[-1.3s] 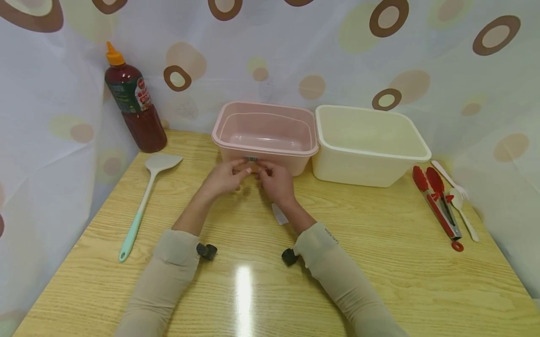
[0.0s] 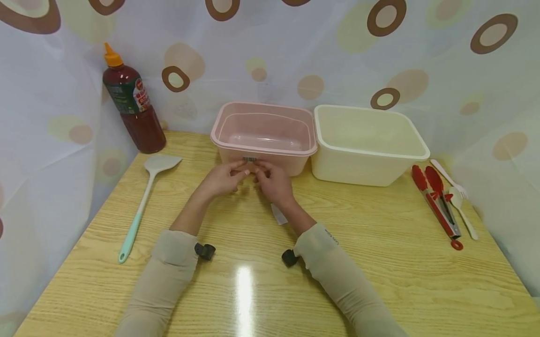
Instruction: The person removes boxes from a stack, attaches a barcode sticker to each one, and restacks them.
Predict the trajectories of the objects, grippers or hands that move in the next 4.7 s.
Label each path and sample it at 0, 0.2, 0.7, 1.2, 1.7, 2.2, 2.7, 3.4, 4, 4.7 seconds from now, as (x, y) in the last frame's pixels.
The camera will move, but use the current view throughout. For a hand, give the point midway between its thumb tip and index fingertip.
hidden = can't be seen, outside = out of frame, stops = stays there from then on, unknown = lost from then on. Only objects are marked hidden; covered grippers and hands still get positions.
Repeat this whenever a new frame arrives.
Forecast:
white sticker backing paper: (279, 215) (279, 215) (279, 215) (282, 213) (281, 200) (283, 179) (279, 175) (277, 175) (285, 184) (280, 187)
barcode sticker: hidden hidden hidden hidden hidden hidden (279, 168) (276, 165) (285, 175) (282, 179)
left hand: (255, 165) (256, 165) (269, 174) (279, 188) (282, 182) (285, 184) (282, 180) (278, 175) (286, 183) (286, 182)
right hand: (263, 165) (260, 167) (287, 186) (289, 204) (292, 190) (297, 176) (291, 181) (294, 176) (288, 174) (286, 178)

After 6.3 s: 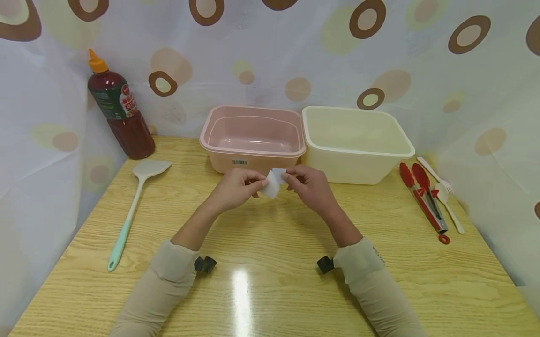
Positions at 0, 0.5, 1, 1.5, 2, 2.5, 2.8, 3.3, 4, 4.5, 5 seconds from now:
white sticker backing paper: (271, 185) (270, 185) (270, 187) (273, 189) (274, 189) (272, 189) (272, 192) (260, 203) (269, 218) stops
barcode sticker: (279, 175) (284, 172) (276, 179) (280, 178) (286, 175) (290, 173) (292, 171) stops
left hand: (274, 183) (274, 183) (274, 184) (277, 186) (276, 186) (275, 187) (274, 190) (267, 196) (267, 200) (277, 191) (292, 179)
right hand: (288, 175) (293, 172) (285, 177) (285, 177) (293, 176) (297, 174) (299, 173) stops

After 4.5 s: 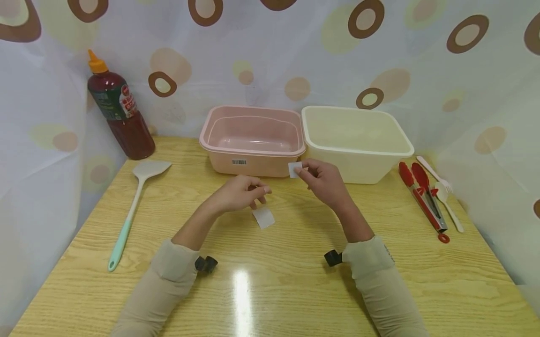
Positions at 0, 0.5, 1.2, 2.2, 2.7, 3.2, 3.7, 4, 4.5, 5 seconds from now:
barcode sticker: (295, 169) (293, 169) (310, 158) (331, 163) (333, 164) (331, 165) (330, 164) (332, 163) (336, 164) (339, 165)
left hand: (276, 191) (292, 179) (308, 164) (329, 165) (330, 165) (330, 165) (331, 165) (332, 166) (337, 168) (341, 169)
right hand: (300, 170) (300, 169) (310, 166) (342, 164) (344, 166) (341, 167) (340, 166) (342, 166) (345, 166) (348, 166)

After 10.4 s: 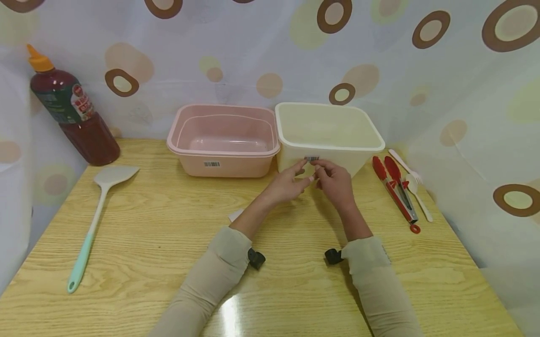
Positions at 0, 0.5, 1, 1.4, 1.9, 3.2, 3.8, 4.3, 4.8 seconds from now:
left hand: (315, 167) (313, 165) (313, 168) (312, 166) (312, 165) (206, 121) (174, 109) (188, 118) (188, 124)
right hand: (318, 164) (321, 159) (319, 162) (318, 161) (323, 160) (382, 135) (389, 113) (373, 122) (371, 127)

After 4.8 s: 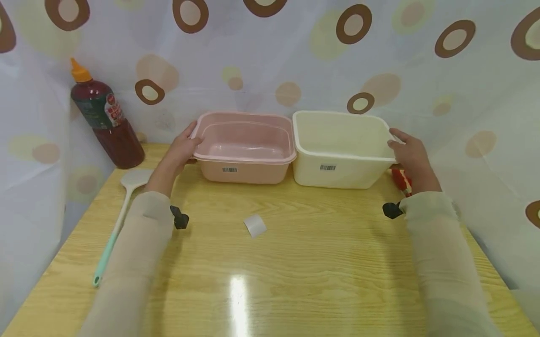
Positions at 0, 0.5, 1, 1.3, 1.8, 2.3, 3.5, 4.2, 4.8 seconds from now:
barcode sticker: (327, 168) (327, 168) (328, 167) (328, 166) (328, 169) (334, 159) (309, 121) (259, 117) (236, 120)
cream plastic box: (343, 151) (343, 151) (344, 150) (344, 149) (344, 150) (350, 140) (325, 102) (275, 100) (255, 106)
right hand: (390, 135) (392, 135) (387, 137) (388, 137) (386, 137) (397, 125) (377, 84) (329, 90) (316, 97)

